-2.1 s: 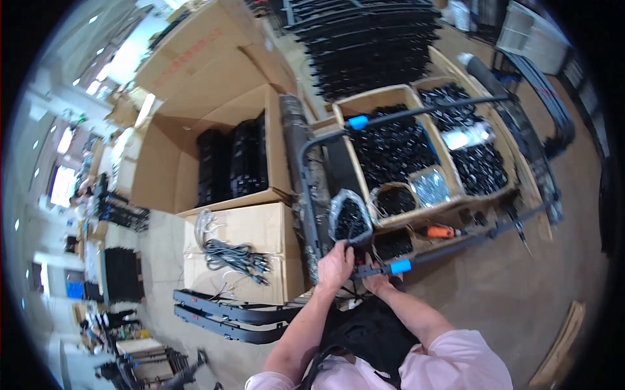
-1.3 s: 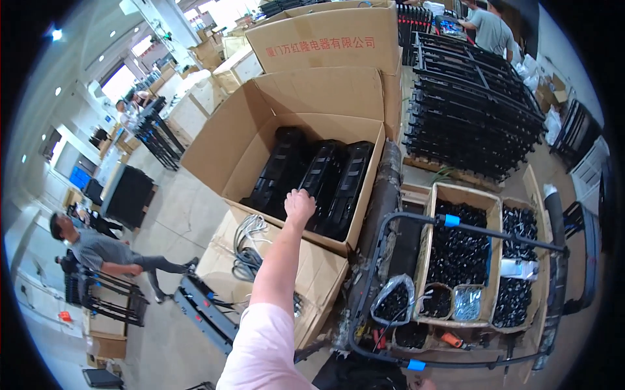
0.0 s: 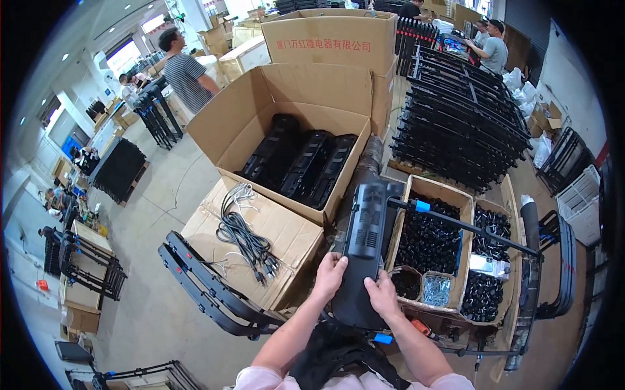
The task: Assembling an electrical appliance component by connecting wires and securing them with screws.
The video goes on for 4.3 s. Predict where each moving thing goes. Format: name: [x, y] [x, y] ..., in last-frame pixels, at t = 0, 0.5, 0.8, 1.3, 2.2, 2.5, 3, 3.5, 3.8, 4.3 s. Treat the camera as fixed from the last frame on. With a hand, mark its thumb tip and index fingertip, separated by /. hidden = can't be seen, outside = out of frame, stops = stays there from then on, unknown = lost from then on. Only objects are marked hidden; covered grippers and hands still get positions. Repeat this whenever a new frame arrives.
black vented plastic cover: [364, 249] [357, 255] [355, 259] [356, 257] stops
orange pneumatic screwdriver: [421, 328] [421, 328] [421, 328] [421, 328] [421, 328] [421, 328] [421, 328] [430, 329] [438, 350] [461, 379]
left hand: [344, 257]/[341, 257] [331, 288]/[324, 276] [326, 291]/[322, 279] [324, 291]/[320, 278] [390, 319]/[392, 316] [371, 322]/[386, 323] [368, 323]/[375, 322] [379, 326]/[375, 326] [379, 323]/[378, 325] [404, 316]/[400, 323]
right hand: [366, 280]/[372, 273] [359, 277]/[362, 274] [355, 283]/[360, 278] [363, 279]/[383, 264] [430, 341]/[428, 334] [409, 375]/[407, 371] [403, 326]/[398, 326] [416, 325]/[413, 327] [432, 349]/[429, 346] [445, 374]/[453, 365]

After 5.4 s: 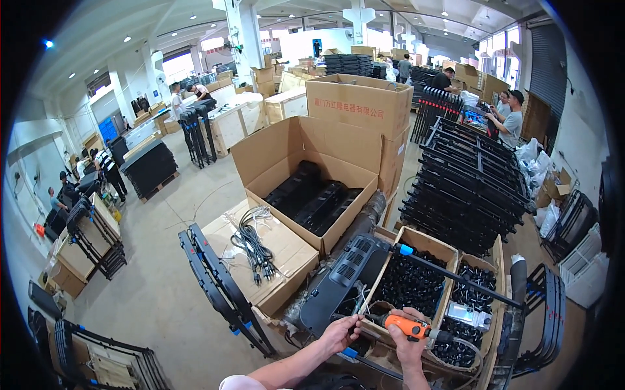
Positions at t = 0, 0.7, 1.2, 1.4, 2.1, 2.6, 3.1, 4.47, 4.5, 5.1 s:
orange pneumatic screwdriver: [405, 326] [374, 294] [364, 282] [361, 279] [351, 258] [343, 257] [336, 257] [390, 315] [392, 317] [382, 351]
handful of small black screws: [352, 330] [342, 302] [337, 298] [338, 297] hidden hidden hidden [340, 341] [341, 344] [338, 354]
left hand: [355, 315]/[361, 319] [344, 288]/[351, 290] [338, 283]/[347, 284] [336, 283]/[347, 285] [328, 286]/[325, 283] [329, 290]/[327, 284] [329, 290]/[328, 283] [343, 326]/[350, 328] [343, 328]/[350, 330] [339, 336]/[346, 341]
right hand: [391, 328]/[407, 310] [363, 300]/[374, 283] [354, 286]/[365, 272] [353, 286]/[365, 269] [342, 266]/[350, 252] [336, 266]/[342, 253] [331, 266]/[334, 254] [384, 318]/[395, 301] [385, 321]/[396, 303] [372, 356]/[382, 337]

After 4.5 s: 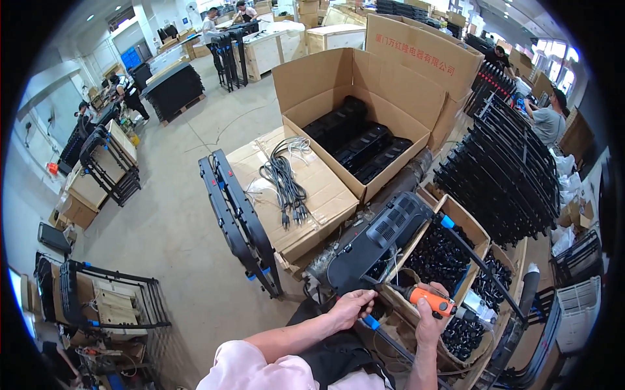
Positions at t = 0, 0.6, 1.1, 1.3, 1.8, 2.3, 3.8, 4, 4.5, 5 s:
orange pneumatic screwdriver: [430, 300] [411, 334] [391, 338] [388, 338] [381, 335] [383, 325] [379, 314] [376, 317] [382, 317] [370, 313]
handful of small black screws: [363, 309] [358, 320] [354, 322] [352, 325] [346, 328] hidden [333, 316] [334, 317] stops
left hand: [369, 293]/[376, 296] [364, 301]/[370, 307] [361, 306]/[367, 312] [359, 310]/[367, 315] [354, 313]/[364, 318] [328, 278]/[327, 263] [345, 301]/[344, 309] [346, 303]/[345, 311] [343, 308]/[347, 315] [346, 303]/[348, 311]
right hand: [421, 301]/[435, 284] [398, 336]/[413, 318] [377, 338]/[394, 321] [374, 339]/[390, 322] [368, 335]/[382, 318] [369, 324]/[383, 308] [364, 317]/[375, 299] [361, 320]/[370, 302] [366, 319]/[376, 301] [359, 321]/[359, 302]

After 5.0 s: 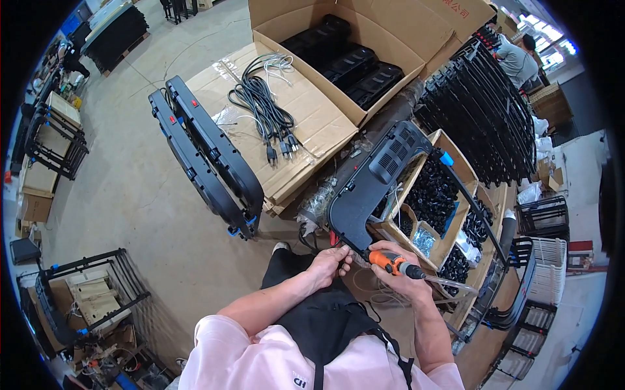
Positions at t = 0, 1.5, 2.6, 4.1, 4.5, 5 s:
orange pneumatic screwdriver: [389, 261] [375, 244] [390, 242] [369, 200] [350, 203] [378, 181]
handful of small black screws: [341, 264] [341, 263] [337, 245] hidden hidden hidden
left hand: [346, 246]/[350, 255] [343, 246]/[353, 250] [337, 224]/[345, 229] [340, 214]/[347, 219] stops
right hand: [377, 271]/[375, 250] [361, 247]/[368, 226] [374, 249]/[382, 223] [355, 205]/[358, 184] [350, 204]/[344, 183] [365, 192]/[367, 166]

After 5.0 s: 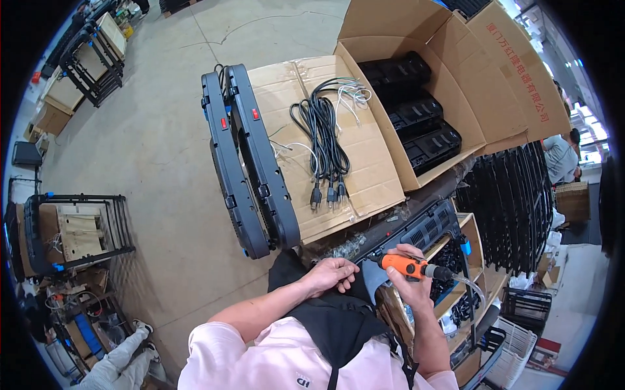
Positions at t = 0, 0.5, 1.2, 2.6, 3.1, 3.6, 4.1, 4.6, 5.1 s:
orange pneumatic screwdriver: [404, 265] [404, 267] [390, 266] [406, 282] [457, 309] [492, 274] [484, 243] [481, 240] [480, 238]
handful of small black screws: hidden hidden hidden [345, 270] [404, 276] [432, 279] [421, 267] [431, 255] [436, 249]
left hand: [352, 270]/[356, 273] [354, 268]/[356, 276] [356, 265]/[355, 276] [356, 250]/[359, 258] [416, 261]/[420, 268] [438, 264]/[441, 272] [431, 257]/[431, 261] [441, 245]/[441, 249] [443, 234]/[444, 242]
right hand: [390, 271]/[400, 247] [389, 273]/[399, 250] [380, 276]/[378, 257] [390, 281]/[402, 263] [444, 305]/[462, 291] [485, 269]/[495, 261] [478, 241]/[484, 233] [473, 240]/[477, 233] [472, 237]/[475, 230]

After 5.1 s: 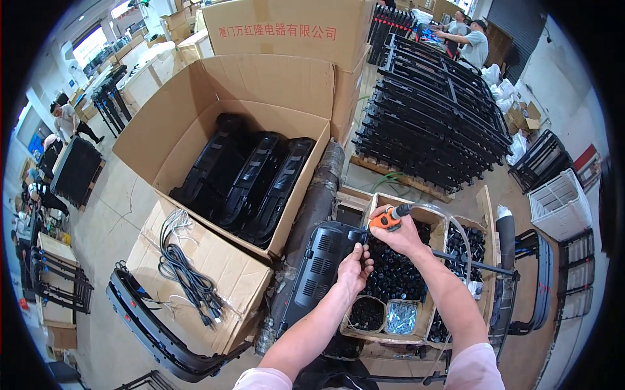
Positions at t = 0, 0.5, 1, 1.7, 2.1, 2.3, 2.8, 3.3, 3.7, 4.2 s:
orange pneumatic screwdriver: [386, 220] [392, 222] [379, 213] [363, 205] [364, 201] [364, 199] [361, 200] [363, 217] [356, 224] [325, 224]
handful of small black screws: [362, 262] [360, 247] [359, 248] [354, 265] [348, 268] [346, 266] [343, 261] [336, 250] [335, 250] [329, 250]
left hand: [358, 244]/[367, 248] [348, 231]/[357, 232] [351, 233]/[361, 232] [349, 251]/[358, 252] [345, 252]/[355, 251] [343, 251]/[352, 250] [336, 244]/[344, 244] [325, 235]/[333, 234] [325, 236]/[332, 234] [321, 237]/[326, 234]
right hand: [374, 231]/[375, 218] [378, 231]/[380, 210] [365, 223]/[369, 201] [351, 220]/[351, 207] [352, 215]/[353, 202] [352, 213]/[354, 201] [349, 214]/[351, 201] [349, 230]/[350, 206] [341, 238]/[342, 212] [316, 236]/[315, 216]

